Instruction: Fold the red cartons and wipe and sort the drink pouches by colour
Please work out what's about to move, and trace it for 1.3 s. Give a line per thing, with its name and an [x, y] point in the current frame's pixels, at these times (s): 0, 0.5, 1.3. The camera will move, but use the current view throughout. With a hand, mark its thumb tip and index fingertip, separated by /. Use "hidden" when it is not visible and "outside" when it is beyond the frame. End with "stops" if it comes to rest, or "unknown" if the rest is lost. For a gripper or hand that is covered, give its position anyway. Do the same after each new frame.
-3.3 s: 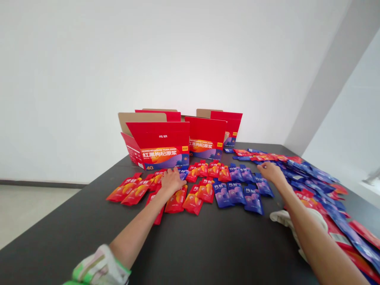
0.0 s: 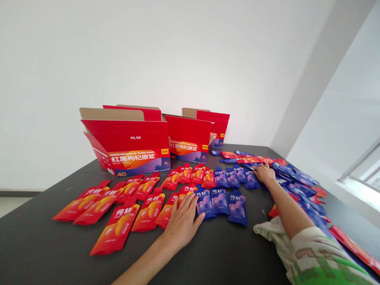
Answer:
white wiping cloth: [277, 237] [277, 237] [288, 248]
blue drink pouch: hidden [261, 153] [213, 249]
left hand: [203, 213]/[199, 198] [204, 204]/[203, 194] [207, 233]/[222, 225]
right hand: [253, 171]/[255, 167] [266, 150]/[269, 153] [279, 238]/[288, 218]

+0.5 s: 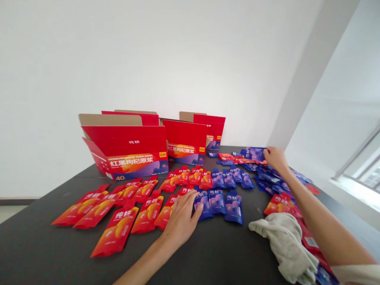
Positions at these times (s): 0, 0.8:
blue drink pouch: [255, 154] [209, 246]
left hand: [201, 204]/[201, 195] [203, 230]/[217, 223]
right hand: [260, 151]/[263, 154] [272, 234]/[281, 215]

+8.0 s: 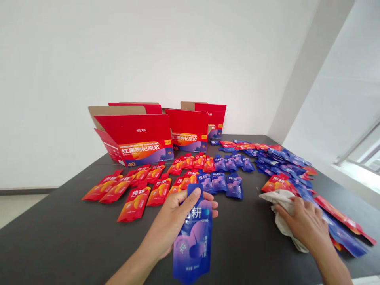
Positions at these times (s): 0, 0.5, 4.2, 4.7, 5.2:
white wiping cloth: [285, 211] [290, 219] hidden [206, 220] [228, 241]
blue drink pouch: [194, 236] [210, 208] [241, 190] stops
blue drink pouch: hidden hidden hidden [192, 234] [186, 249]
left hand: [203, 189]/[212, 199] [212, 174]/[209, 192] unknown
right hand: [280, 203]/[291, 201] [223, 201]/[224, 213] unknown

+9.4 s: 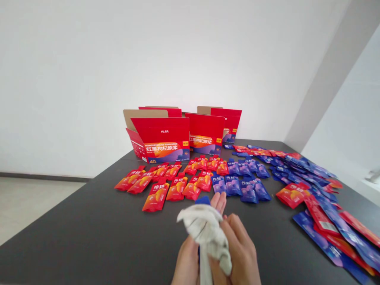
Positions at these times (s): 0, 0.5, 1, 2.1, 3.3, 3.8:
white wiping cloth: [207, 234] [277, 235] [302, 220] stops
blue drink pouch: hidden [199, 233] [195, 202] [271, 186] [270, 187] [267, 187]
right hand: [214, 239]/[210, 238] [278, 229]/[270, 221] [290, 208]/[301, 204] [268, 180]/[270, 182] [266, 185]/[269, 186] [236, 204]/[239, 187]

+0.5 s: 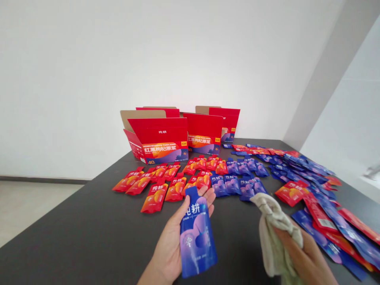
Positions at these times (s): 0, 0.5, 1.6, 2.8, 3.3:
white wiping cloth: [277, 235] [301, 220] stops
blue drink pouch: [197, 235] [193, 204] [271, 185] [270, 187] [267, 187]
left hand: [195, 198]/[203, 191] [199, 178]/[204, 186] [228, 207]/[228, 202] [228, 217]/[225, 203] [223, 218]/[220, 202]
right hand: [278, 229]/[270, 221] [290, 208]/[301, 203] [268, 180]/[270, 182] [266, 184]/[269, 186] [236, 205]/[238, 187]

